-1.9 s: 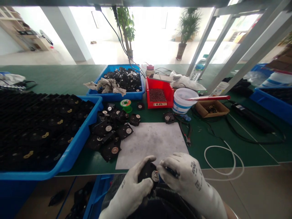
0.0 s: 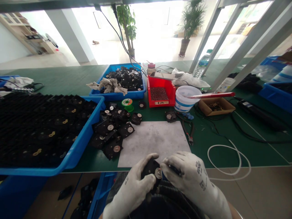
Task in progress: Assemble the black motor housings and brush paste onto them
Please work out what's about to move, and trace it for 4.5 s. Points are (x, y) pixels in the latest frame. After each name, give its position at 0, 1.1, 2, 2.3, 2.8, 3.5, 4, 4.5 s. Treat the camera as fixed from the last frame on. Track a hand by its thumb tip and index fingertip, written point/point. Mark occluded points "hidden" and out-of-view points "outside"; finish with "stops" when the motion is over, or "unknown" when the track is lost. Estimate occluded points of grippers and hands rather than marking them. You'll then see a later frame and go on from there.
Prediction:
black motor housing with silver motor: (152, 171) (151, 170) (148, 163) (124, 121) (125, 124) stops
black motor housing with silver motor: (171, 116) (171, 116) (171, 116) (171, 116) (171, 116) (163, 155) (158, 167) (158, 156)
blue power pack with white cable: (174, 169) (168, 170) (171, 166) (179, 164) (207, 157) (186, 151) (180, 164) (174, 154)
left hand: (151, 178)/(155, 156) (152, 176)/(154, 155) (146, 162)/(149, 146) (126, 119)/(126, 112) (173, 123)/(169, 108) (174, 167)/(166, 138) (160, 175)/(162, 159) (157, 154)/(160, 149)
right hand: (164, 160)/(170, 173) (164, 161)/(160, 165) (169, 156)/(165, 159) (178, 153)/(173, 155) (187, 152)/(197, 155) (177, 149)/(172, 145) (160, 162)/(162, 160) (165, 147)/(164, 154)

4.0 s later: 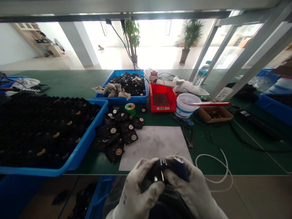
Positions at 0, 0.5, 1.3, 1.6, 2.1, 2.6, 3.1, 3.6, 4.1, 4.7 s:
black motor housing with silver motor: (159, 171) (159, 161) (158, 168) (159, 172) (164, 162) (154, 167) (155, 173) (155, 175) (155, 176) (155, 173)
blue power pack with white cable: (181, 168) (175, 159) (174, 170) (178, 174) (182, 162) (189, 168) (174, 173) (174, 174) (174, 175) (175, 168)
left hand: (162, 178)/(163, 163) (158, 158)/(161, 153) (156, 169)/(159, 160) (159, 172)/(164, 165) (165, 161)/(162, 150) (155, 168)/(156, 156) (160, 180)/(159, 161) (158, 185)/(160, 163) (158, 185)/(160, 164) (157, 189)/(156, 156)
right hand: (162, 166)/(164, 164) (166, 151)/(165, 159) (166, 168)/(160, 162) (169, 171)/(164, 168) (172, 154)/(169, 159) (175, 161)/(172, 162) (167, 166)/(166, 173) (165, 168)/(164, 174) (165, 169)/(164, 175) (167, 177)/(165, 157)

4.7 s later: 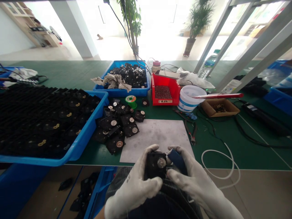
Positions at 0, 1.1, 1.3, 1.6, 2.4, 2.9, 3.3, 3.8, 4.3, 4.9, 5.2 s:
black motor housing with silver motor: (156, 165) (156, 165) (155, 159) (160, 163) (158, 162) (164, 162) (162, 166) (167, 154) (157, 164) (158, 167) (157, 168)
blue power pack with white cable: (177, 161) (173, 163) (173, 165) (175, 160) (174, 162) (175, 162) (176, 168) (185, 153) (189, 164) (178, 168) (177, 168)
left hand: (158, 181)/(157, 149) (155, 169)/(156, 150) (154, 159)/(153, 145) (161, 168)/(161, 151) (160, 162)/(163, 155) (160, 166)/(164, 155) (161, 165)/(167, 159) (167, 158)/(159, 143) (160, 164)/(162, 155) (162, 170)/(160, 153) (160, 172)/(160, 153)
right hand: (168, 169)/(167, 150) (166, 168)/(165, 151) (162, 170)/(165, 150) (167, 163)/(168, 143) (169, 161)/(166, 147) (166, 161)/(163, 155) (168, 163)/(165, 159) (173, 146)/(170, 150) (178, 161)/(175, 158) (167, 160)/(169, 168) (166, 161)/(168, 169)

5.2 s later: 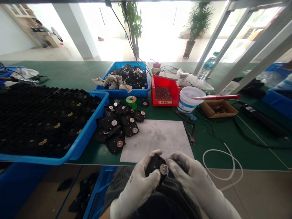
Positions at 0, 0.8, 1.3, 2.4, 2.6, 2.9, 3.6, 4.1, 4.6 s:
black motor housing with silver motor: (157, 167) (157, 168) (158, 168) (160, 176) (160, 178) (162, 170) (154, 167) stops
blue power pack with white cable: (177, 168) (177, 168) (180, 161) (174, 173) (176, 174) (176, 167) (176, 171) (175, 173) (174, 172)
left hand: (160, 172)/(160, 153) (161, 171)/(159, 153) (162, 174)/(160, 154) (171, 184)/(162, 161) (172, 188)/(165, 165) (173, 176)/(167, 160) (158, 171)/(157, 155) (157, 172)/(157, 156) (157, 173)/(156, 156)
right hand: (166, 161)/(167, 168) (166, 159)/(167, 168) (165, 165)/(168, 154) (162, 181)/(157, 172) (163, 184)/(160, 174) (162, 175)/(159, 164) (170, 165)/(167, 167) (167, 168)/(164, 168) (168, 168)/(165, 170)

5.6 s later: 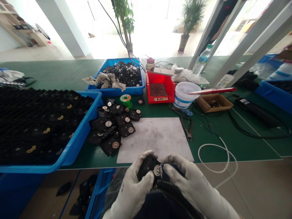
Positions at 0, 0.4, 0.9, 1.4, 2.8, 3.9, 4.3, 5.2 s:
black motor housing with silver motor: (151, 168) (151, 168) (152, 169) (153, 172) (152, 173) (144, 161) (103, 107) hidden
blue power pack with white cable: (171, 172) (172, 172) (182, 181) (175, 175) (174, 176) (178, 166) (228, 123) hidden
left hand: (153, 170)/(152, 154) (154, 171)/(152, 154) (156, 172)/(155, 153) (155, 174)/(157, 156) (155, 177)/(156, 157) (143, 161)/(146, 145) (113, 104)/(110, 101) (135, 127)/(137, 119)
right hand: (164, 164)/(161, 167) (164, 165)/(161, 168) (172, 155)/(177, 181) (165, 164)/(175, 181) (165, 167)/(173, 180) (166, 168)/(173, 164) (222, 120)/(225, 121) unknown

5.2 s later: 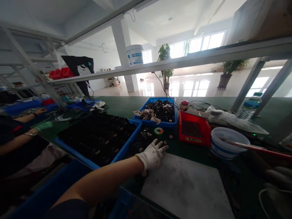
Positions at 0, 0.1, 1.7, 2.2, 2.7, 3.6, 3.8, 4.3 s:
black motor housing with brass gears: hidden hidden (90, 153) (146, 177) (193, 171) (199, 158) (196, 156) (192, 154)
red-handled brush: (255, 148) (255, 148) (255, 148) (255, 148) (255, 148) (258, 129) (272, 133) outside
left hand: (164, 162)/(167, 153) (164, 162)/(166, 152) (94, 149)/(92, 148) (145, 164)/(149, 163) (199, 187)/(189, 156) (200, 168)/(197, 145) (198, 163)/(192, 142) (195, 161)/(189, 143)

